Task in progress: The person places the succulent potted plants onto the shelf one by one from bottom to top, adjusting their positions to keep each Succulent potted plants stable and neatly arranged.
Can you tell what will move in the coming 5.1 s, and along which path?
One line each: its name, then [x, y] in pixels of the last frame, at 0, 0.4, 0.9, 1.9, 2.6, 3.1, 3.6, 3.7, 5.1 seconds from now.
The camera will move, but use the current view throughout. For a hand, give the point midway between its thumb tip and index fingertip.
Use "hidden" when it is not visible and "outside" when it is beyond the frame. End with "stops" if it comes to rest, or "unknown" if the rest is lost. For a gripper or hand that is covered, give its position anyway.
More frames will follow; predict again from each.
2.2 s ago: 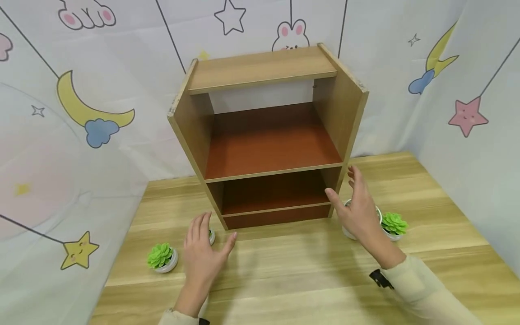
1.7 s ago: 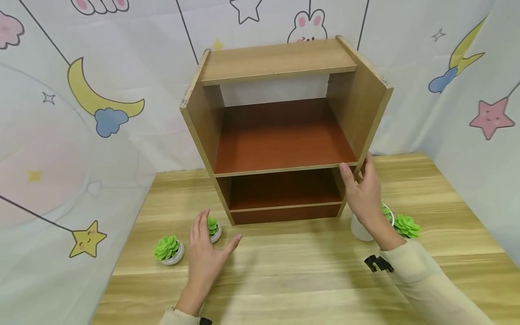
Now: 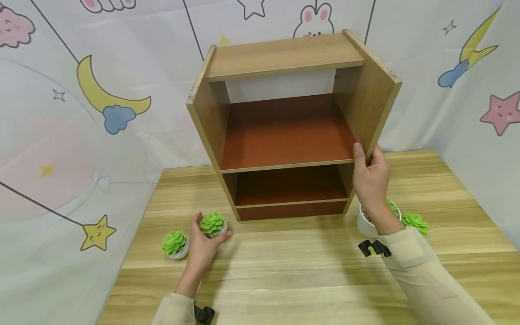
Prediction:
small succulent in white pot: [214, 225] [215, 225] [214, 225] [215, 225] [216, 225] [216, 225] [217, 226] [219, 226] [224, 226]
left hand: [212, 220] [212, 222] [213, 224] [216, 225] [216, 227] [216, 227] [218, 228] [219, 228] [225, 227]
right hand: [350, 145] [351, 150] [352, 152] [353, 154] stops

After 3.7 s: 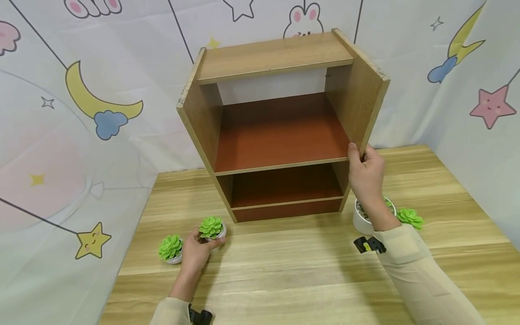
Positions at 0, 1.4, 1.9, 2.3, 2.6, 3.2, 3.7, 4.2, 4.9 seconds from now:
small succulent in white pot: [213, 228] [218, 228] [221, 226] [221, 226] [221, 226] [220, 224] [223, 226] [224, 226] [228, 226]
left hand: [215, 231] [221, 229] [223, 229] [224, 229] [224, 228] [224, 228] [226, 228] [228, 228] [231, 226]

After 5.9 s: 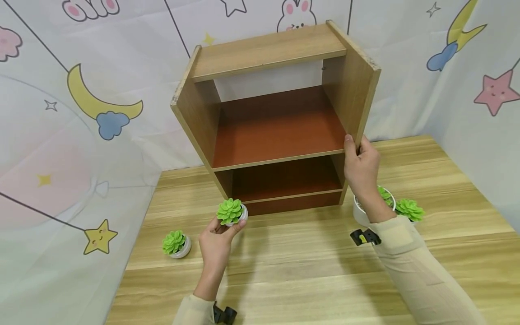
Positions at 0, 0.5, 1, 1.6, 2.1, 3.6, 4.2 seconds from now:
small succulent in white pot: [232, 213] [233, 211] [235, 210] [238, 207] [238, 205] [242, 199] [245, 196]
left hand: [235, 214] [236, 213] [237, 211] [239, 208] [240, 205] [244, 199] [246, 196]

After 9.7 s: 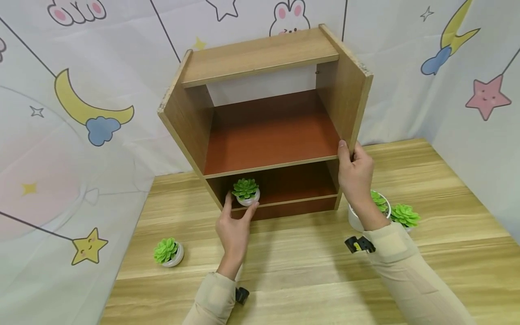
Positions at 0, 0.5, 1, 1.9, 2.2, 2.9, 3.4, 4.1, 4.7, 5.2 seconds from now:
left hand: [240, 196] [239, 200] [239, 203] [231, 210] [227, 210] [213, 213] [202, 216] [184, 222] [174, 229] [166, 233]

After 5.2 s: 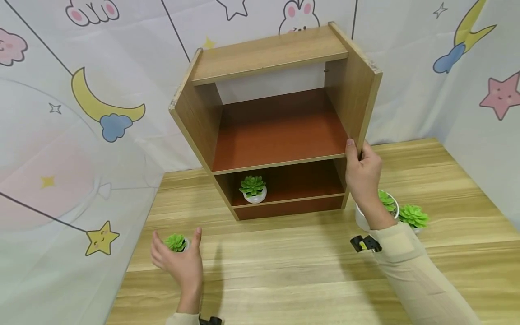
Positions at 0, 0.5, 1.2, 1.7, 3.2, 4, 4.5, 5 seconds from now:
small succulent in white pot: [177, 245] [177, 245] [177, 245] [176, 246] [179, 245] [185, 239] [192, 234] [198, 230]
left hand: [174, 228] [167, 234] [170, 242] [174, 242] [180, 243] [188, 238] [194, 231] [200, 229]

